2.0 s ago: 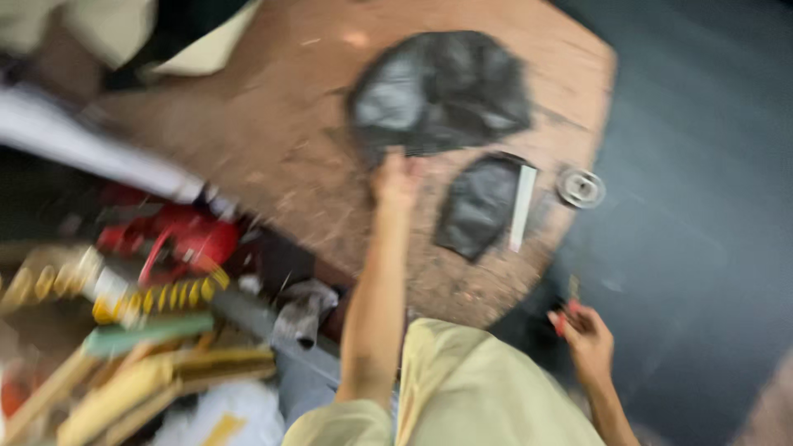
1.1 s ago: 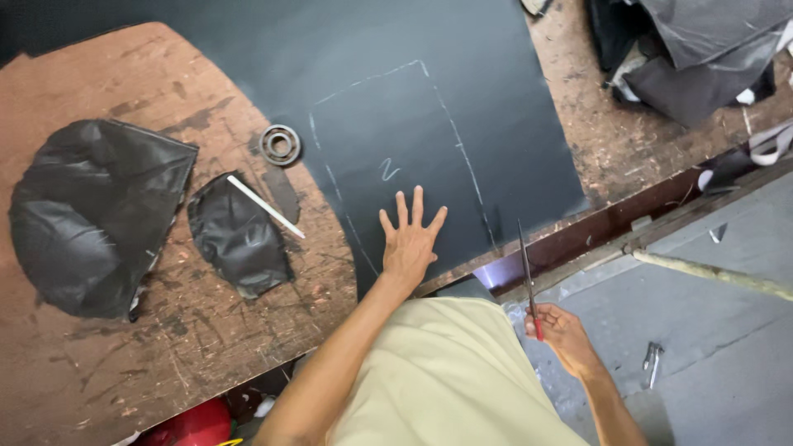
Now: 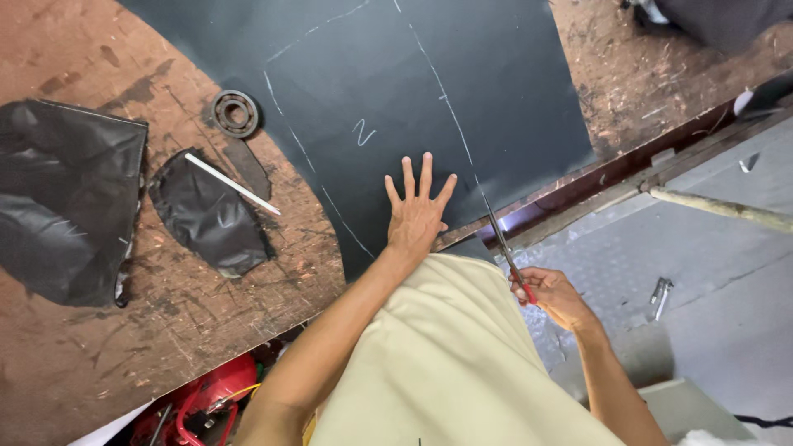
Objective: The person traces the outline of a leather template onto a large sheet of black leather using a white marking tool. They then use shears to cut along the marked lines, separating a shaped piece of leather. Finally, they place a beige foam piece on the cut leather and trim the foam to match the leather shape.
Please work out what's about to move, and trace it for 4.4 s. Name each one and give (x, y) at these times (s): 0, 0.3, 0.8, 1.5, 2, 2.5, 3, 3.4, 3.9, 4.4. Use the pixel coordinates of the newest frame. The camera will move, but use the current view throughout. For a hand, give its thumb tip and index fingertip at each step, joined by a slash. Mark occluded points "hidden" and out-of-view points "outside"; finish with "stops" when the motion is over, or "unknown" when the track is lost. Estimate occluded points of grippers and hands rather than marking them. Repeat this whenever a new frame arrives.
red-handled shears: (507, 251) (505, 249) (505, 248) (508, 247) (508, 244) (509, 245) (503, 234) (500, 224) (498, 210) (493, 195)
right hand: (518, 292)/(511, 280) (516, 287)/(509, 276) (518, 285)/(511, 276) (518, 284)/(512, 276) (520, 282)/(513, 275) (520, 283)/(514, 276) (513, 273)/(509, 265) (511, 261)/(505, 253) (507, 249)/(503, 241) (502, 233)/(499, 225)

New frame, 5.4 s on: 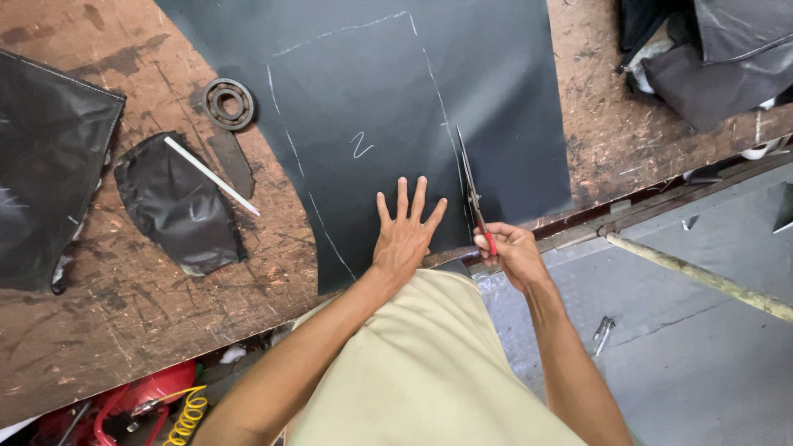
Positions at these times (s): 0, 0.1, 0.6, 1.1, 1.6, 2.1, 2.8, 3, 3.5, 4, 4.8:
red-handled shears: (475, 198) (476, 198) (472, 184) (471, 172) (468, 159) (471, 154) (462, 125) (460, 118) (453, 96) (443, 67) (442, 69)
large black leather sheet: (396, 93) (397, 94) (397, 93) (395, 91) (394, 88) (396, 92) (396, 85) (393, 86) (390, 84) (389, 82) (390, 51)
left hand: (426, 251)/(444, 199) (426, 250)/(445, 198) (426, 247)/(444, 199) (420, 238)/(443, 199) (421, 232)/(442, 196) (465, 235)/(480, 198) stops
right hand: (479, 237)/(477, 231) (479, 237)/(478, 231) (477, 225)/(476, 218) (476, 214)/(474, 206) (475, 199)/(473, 193) (482, 194)/(478, 190) (472, 165)/(469, 163) (470, 159)/(468, 155) (461, 138)/(460, 134) (452, 110)/(451, 108) (456, 111)/(452, 108)

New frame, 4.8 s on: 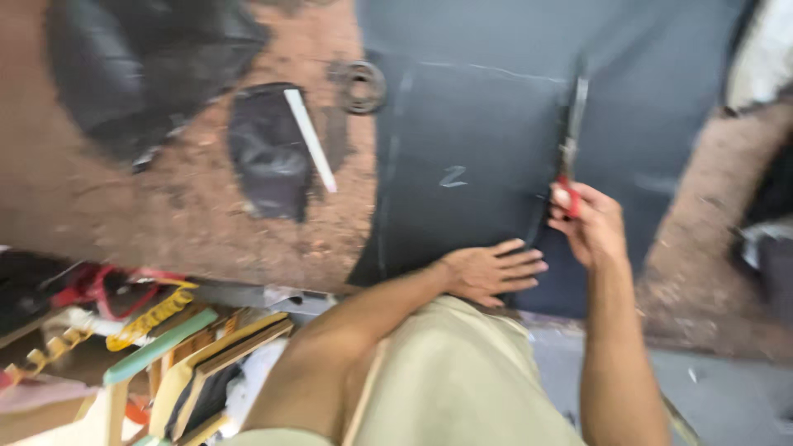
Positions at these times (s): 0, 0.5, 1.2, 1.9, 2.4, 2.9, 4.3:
red-handled shears: (569, 149) (570, 149) (571, 145) (574, 145) (616, 140) (636, 117) (648, 97)
large black leather sheet: (527, 105) (534, 49) (516, 61) outside (545, 38) (541, 36) (545, 31)
left hand: (501, 307)/(534, 280) (506, 252)/(520, 219) (507, 256)/(522, 224) (513, 242)/(520, 212) (559, 188)/(562, 148) (560, 188)/(574, 151) (554, 188)/(562, 148)
right hand: (561, 194)/(557, 188) (568, 189)/(560, 190) (567, 186)/(565, 185) (571, 196)/(565, 191) (643, 181)/(634, 176) (691, 137)/(672, 135) (710, 115)/(692, 109)

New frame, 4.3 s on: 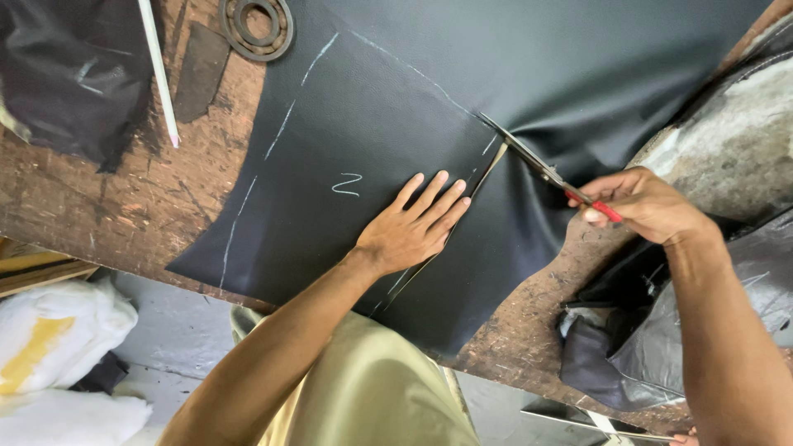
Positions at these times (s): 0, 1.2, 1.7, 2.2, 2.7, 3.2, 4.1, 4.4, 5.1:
red-handled shears: (550, 175) (535, 153) (516, 140) (498, 126) (479, 107) (447, 86) (393, 53) (373, 40) (492, 182)
large black leather sheet: (496, 68) (514, 78) (521, 75) (525, 63) (529, 54) (521, 42) (537, 3) (555, 2) (514, 218)
left hand: (445, 235)/(466, 199) (445, 237)/(464, 199) (445, 240)/(464, 200) (446, 239)/(463, 201) (446, 237)/(463, 200) (445, 239)/(461, 200) (441, 237)/(457, 199) (440, 236)/(456, 200) (302, 51)/outside
right hand: (587, 215)/(577, 201) (576, 193)/(565, 180) (560, 178)/(549, 167) (542, 165)/(532, 154) (523, 146)/(514, 134) (491, 125)/(484, 114) (436, 94)/(431, 81) (416, 81)/(411, 69) (473, 247)/(478, 236)

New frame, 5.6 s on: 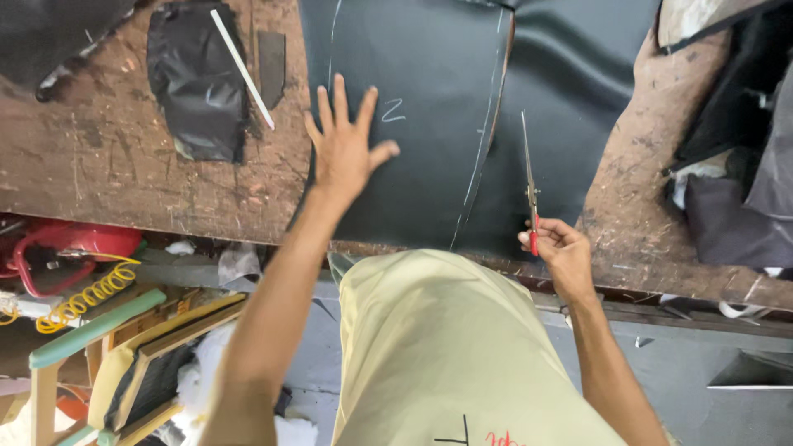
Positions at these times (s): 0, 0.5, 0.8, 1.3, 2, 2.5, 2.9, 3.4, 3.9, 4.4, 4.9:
red-handled shears: (532, 195) (509, 229) (492, 249) (426, 265) (316, 276) (307, 257) (307, 256) (349, 322) (523, 218) (562, 189) (553, 188)
black leather panel marked 2 with beige backing: (399, 118) (392, 118) (392, 115) (395, 108) (384, 129) (382, 137) (383, 127) (366, 111) (351, 109) (357, 112) (336, 128)
left hand: (386, 136)/(361, 81) (365, 139)/(334, 82) (314, 196)/(276, 181) (298, 205)/(287, 188) (294, 208)/(296, 210) (293, 207)/(295, 210) (293, 207)/(296, 210) (251, 195)/(245, 191) (336, 255)/(348, 236) (361, 253)/(363, 243) (319, 264)/(317, 250)
right hand: (525, 236)/(530, 223) (522, 270)/(522, 255) (514, 285)/(510, 278) (439, 311)/(441, 296) (320, 315)/(320, 309) (299, 298)/(302, 289) (299, 298)/(301, 290) (347, 356)/(348, 343) (492, 247)/(508, 248) (525, 220)/(539, 220) (484, 81)/(455, 45)

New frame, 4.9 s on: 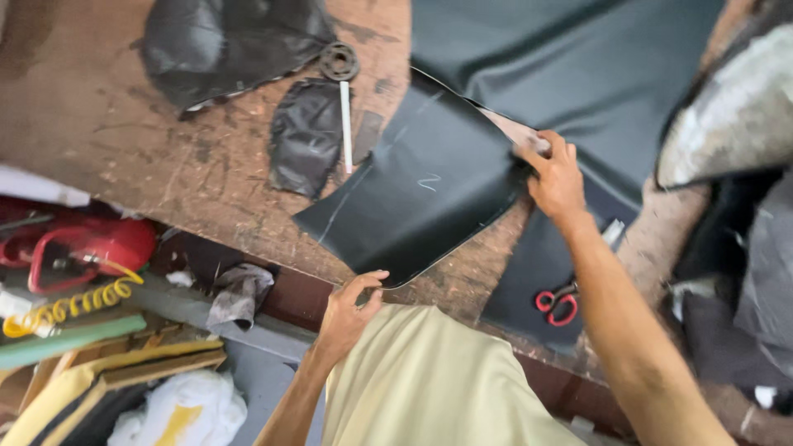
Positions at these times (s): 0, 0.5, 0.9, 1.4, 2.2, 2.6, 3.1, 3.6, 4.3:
black leather panel marked 2 with beige backing: (421, 186) (451, 237) (445, 227) (444, 227) (447, 227) (448, 228) (416, 229) stops
left hand: (379, 291)/(381, 279) (343, 274)/(341, 272) (350, 241)/(345, 243) (351, 238)/(346, 241) (350, 237)/(344, 241) (351, 235)/(344, 236) (321, 234)/(315, 231) stops
right hand: (535, 179)/(519, 150) (547, 218)/(549, 209) (530, 206)/(541, 205) (531, 205)/(547, 208) (531, 208)/(551, 209) (531, 207)/(548, 210) (504, 214)/(522, 217) stops

